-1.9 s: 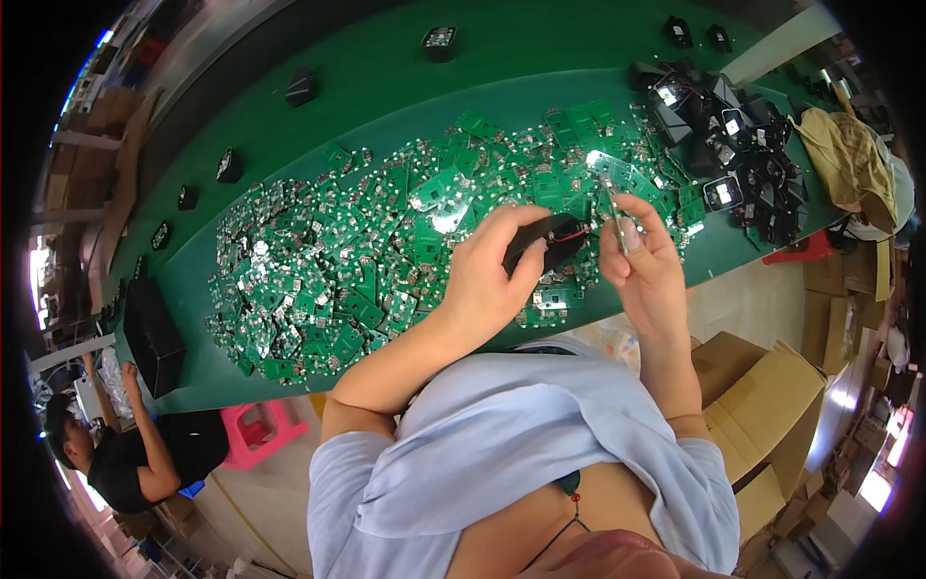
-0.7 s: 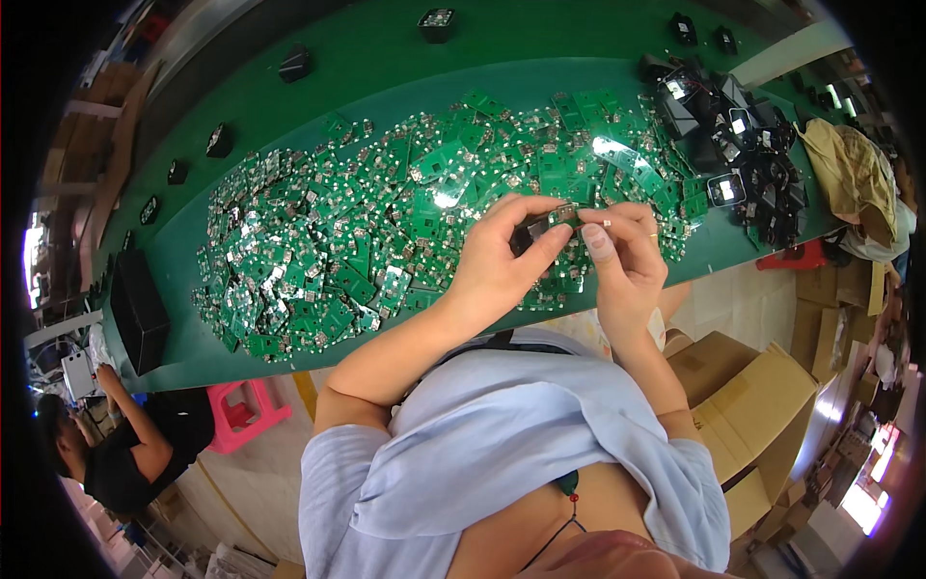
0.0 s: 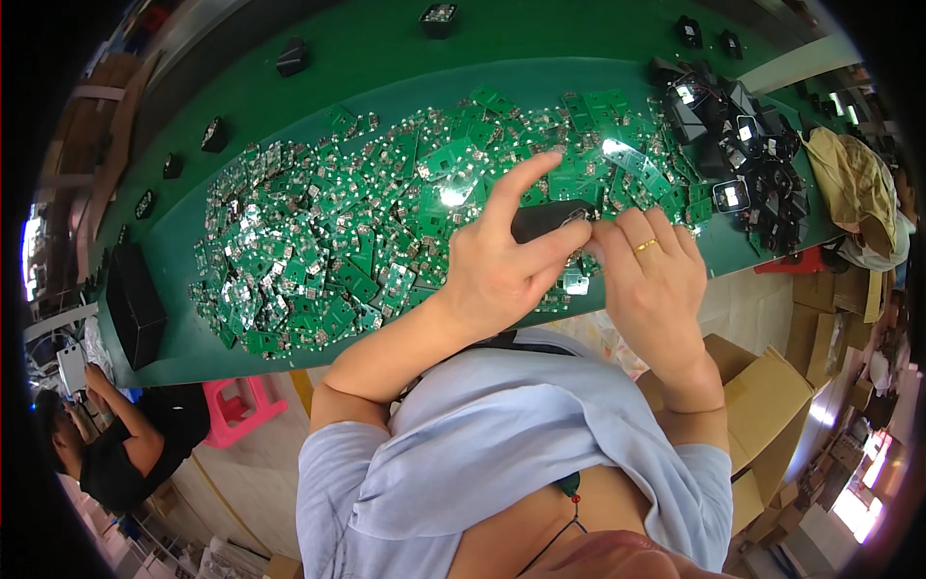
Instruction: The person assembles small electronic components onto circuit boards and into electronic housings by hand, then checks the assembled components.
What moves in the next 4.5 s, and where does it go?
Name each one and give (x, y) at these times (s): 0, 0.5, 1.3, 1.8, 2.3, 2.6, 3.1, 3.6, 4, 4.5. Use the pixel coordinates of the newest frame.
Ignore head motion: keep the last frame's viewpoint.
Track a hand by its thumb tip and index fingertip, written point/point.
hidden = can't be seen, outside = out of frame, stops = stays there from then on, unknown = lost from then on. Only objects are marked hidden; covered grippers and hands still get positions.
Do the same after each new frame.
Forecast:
black plastic housing: (547, 221) (531, 234) (522, 242) (524, 244) (522, 244) (528, 242) (533, 230) (543, 236) (538, 221) (558, 208)
green circuit board: (576, 219) (568, 216) (555, 212) (555, 214) (556, 214) (566, 217) (566, 201) (544, 259) (545, 247) (562, 203)
left hand: (561, 237)/(582, 223) (562, 233)/(565, 214) (546, 238)/(543, 185) (546, 238)/(542, 186) (544, 236)/(542, 185) (549, 238)/(553, 188) (554, 228)/(547, 176) (544, 244)/(554, 206) (545, 231)/(549, 186) (564, 240)/(550, 175)
right hand: (607, 248)/(606, 230) (577, 229)/(588, 222) (586, 240)/(582, 231) (584, 245)/(580, 231) (578, 246)/(574, 224) (585, 244)/(582, 204) (574, 219)/(577, 190) (561, 275)/(551, 257) (561, 272)/(550, 253) (566, 226)/(574, 210)

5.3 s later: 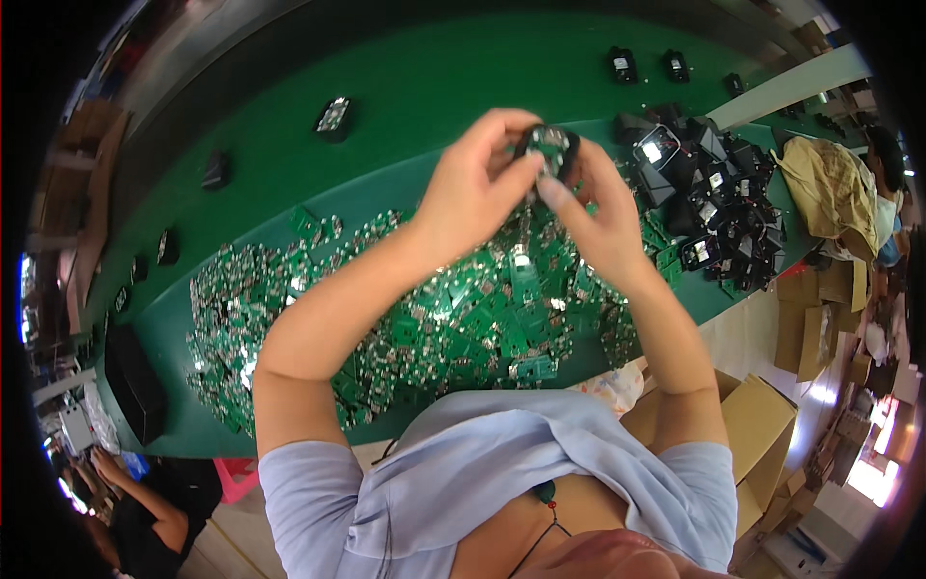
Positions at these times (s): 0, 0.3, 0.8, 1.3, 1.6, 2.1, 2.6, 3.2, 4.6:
black plastic housing: (547, 152) (471, 89) (436, 92) stops
green circuit board: (547, 146) (474, 84) (436, 86) stops
black plastic housing: (622, 65) (619, 63) (532, 150) (487, 292) (504, 323) (503, 325) (503, 324) (499, 333) (491, 329)
green circuit board: hidden hidden hidden (580, 244) (577, 230) (555, 315) (561, 296) (543, 307) hidden
left hand: (533, 154)/(532, 124) (471, 71)/(449, 63) (526, 145)/(516, 131) (469, 294)/(471, 249) (491, 325)/(491, 281) (503, 302)/(504, 279) (504, 301)/(499, 281) (514, 303)/(506, 281) (526, 326)/(531, 319)
right hand: (537, 184)/(550, 138) (600, 67)/(648, 56) (552, 180)/(548, 122) (584, 242)/(589, 223) (596, 243)/(599, 224) (580, 321)/(593, 291) (574, 302)/(571, 291) (560, 310)/(575, 293) (550, 328)/(555, 316)

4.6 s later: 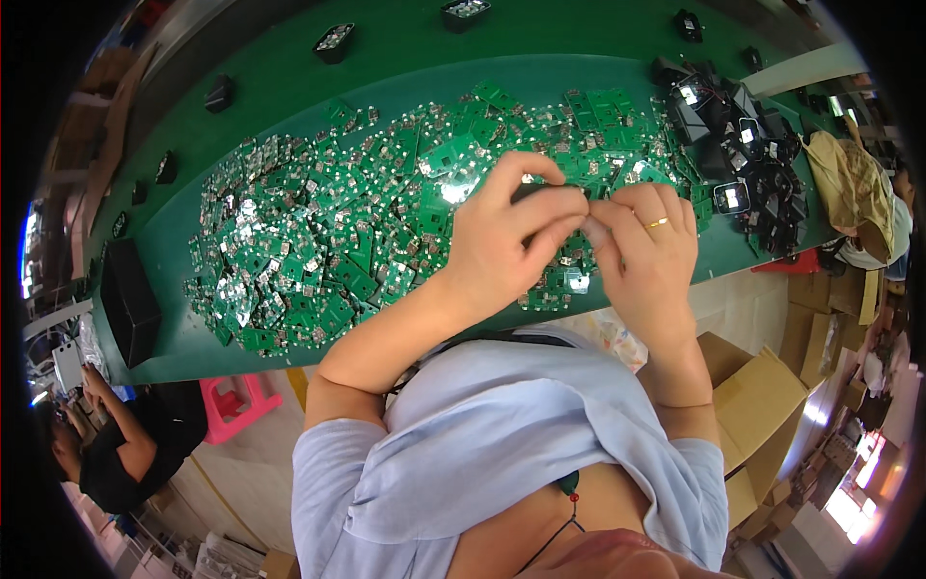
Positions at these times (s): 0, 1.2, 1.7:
black plastic housing: (538, 200) (531, 238) (538, 241)
left hand: (570, 215)/(577, 205) (551, 229)/(560, 188) (552, 229)/(562, 191)
right hand: (594, 222)/(602, 206) (596, 243)/(591, 229) (590, 246)/(586, 228)

